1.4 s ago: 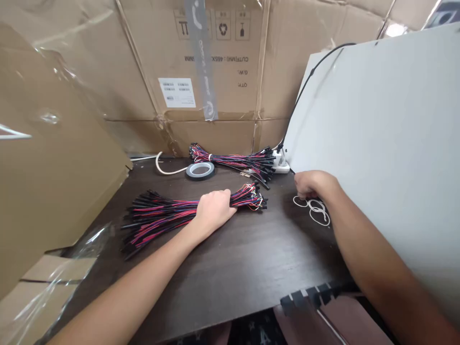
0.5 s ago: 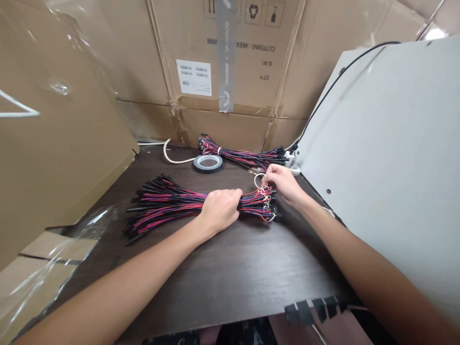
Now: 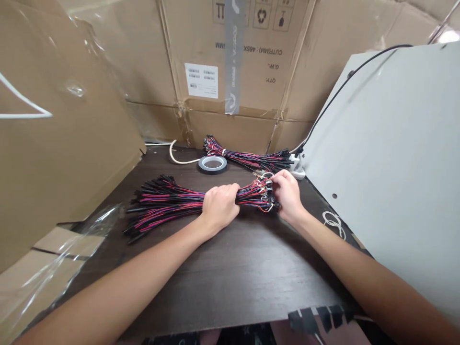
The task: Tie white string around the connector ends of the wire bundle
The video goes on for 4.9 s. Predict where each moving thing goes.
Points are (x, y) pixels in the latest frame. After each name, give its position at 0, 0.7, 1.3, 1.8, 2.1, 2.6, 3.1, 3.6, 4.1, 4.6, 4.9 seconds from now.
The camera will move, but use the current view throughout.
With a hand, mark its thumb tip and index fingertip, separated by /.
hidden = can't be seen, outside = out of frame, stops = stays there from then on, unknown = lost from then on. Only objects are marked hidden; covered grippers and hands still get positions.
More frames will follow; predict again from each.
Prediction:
red, black and blue wire bundle: (203, 200) (204, 203) (203, 202) (205, 204) (210, 207) (210, 208) (215, 211) (217, 212) (214, 211) stops
white elastic string loop: (268, 177) (265, 185) (272, 176) (270, 175) (277, 169) (273, 172) (263, 188) (263, 195) (259, 192) (265, 197) (269, 193)
left hand: (230, 201)/(236, 195) (229, 204)/(235, 201) (234, 204)/(235, 201) (235, 206)/(236, 203) (239, 211)/(242, 208) (239, 213)/(243, 210) (246, 218)/(247, 215) (247, 219)/(248, 216) (243, 216)/(246, 215) (241, 217)/(259, 196) (241, 217)/(259, 193)
right hand: (272, 180)/(277, 182) (267, 185)/(266, 186) (273, 177)/(278, 182) (272, 176)/(277, 180) (277, 170)/(283, 174) (276, 170)/(282, 174) (263, 186)/(269, 188) (256, 188)/(264, 188) (257, 190)/(259, 187) (261, 196)/(250, 172) (259, 190)/(264, 183)

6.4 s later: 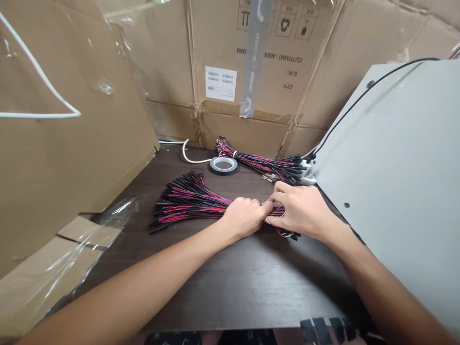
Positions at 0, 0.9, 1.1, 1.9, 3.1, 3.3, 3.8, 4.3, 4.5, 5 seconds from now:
red, black and blue wire bundle: (226, 208) (221, 207) (221, 207) (217, 202) (210, 198) (211, 197) (196, 186) (198, 191) (200, 191) (209, 192)
white elastic string loop: (272, 207) (279, 199) (283, 202) (276, 197) (249, 194) (249, 192) (253, 189) (255, 210) (264, 208) (269, 186)
left hand: (261, 213)/(267, 204) (253, 204)/(257, 201) (254, 204)/(259, 201) (247, 199)/(252, 192) (254, 201)/(260, 190) (262, 203)/(264, 193) (246, 173)/(239, 172) (251, 184)/(243, 182) (252, 180)/(243, 180) (258, 183)/(246, 181)
right hand: (270, 212)/(275, 205) (312, 210)/(306, 218) (308, 212)/(305, 218) (285, 221)/(280, 176) (255, 203)/(252, 195) (255, 201)/(251, 197) (270, 204)/(276, 218) (261, 243)/(244, 232) (282, 242)/(257, 175) (284, 173)/(271, 166)

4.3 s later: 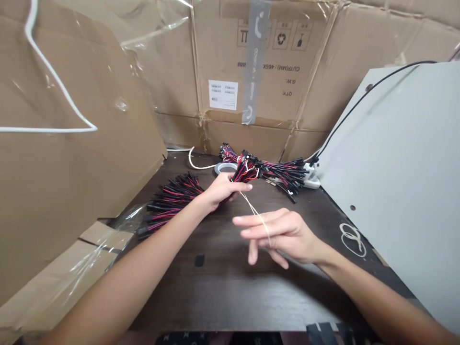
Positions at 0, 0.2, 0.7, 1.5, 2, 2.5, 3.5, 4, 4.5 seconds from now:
red, black and blue wire bundle: (204, 196) (206, 196) (214, 197) (224, 197) (230, 202) (232, 209) (243, 224) (242, 223) (236, 220)
white elastic string loop: (257, 214) (266, 212) (271, 190) (291, 197) (297, 197) (296, 199) (294, 218) (283, 226) (274, 223)
left hand: (254, 188)/(246, 186) (255, 185)/(246, 185) (260, 187)/(250, 185) (269, 197)/(259, 198) (277, 206)/(271, 205) (281, 214)/(275, 210) (285, 241)/(283, 219) (281, 241)/(279, 222) (275, 242)/(273, 229)
right hand: (263, 245)/(246, 234) (282, 243)/(258, 181) (285, 178)/(272, 171) (322, 193)/(272, 166) (290, 195)/(280, 161) (282, 197)/(276, 168) (279, 217)/(266, 199) (278, 202)/(274, 198) (285, 193)/(279, 198)

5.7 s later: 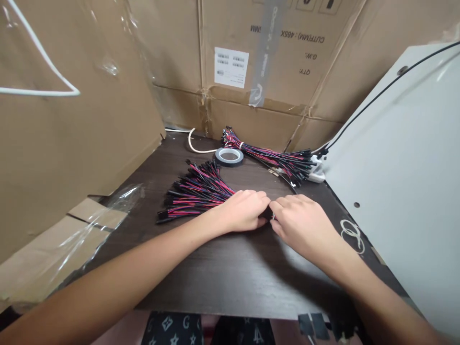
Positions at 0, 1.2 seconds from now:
red, black and blue wire bundle: (234, 205) (250, 202)
left hand: (262, 218)/(260, 213) (239, 202)/(242, 202)
right hand: (277, 218)/(277, 218) (279, 200)/(271, 197)

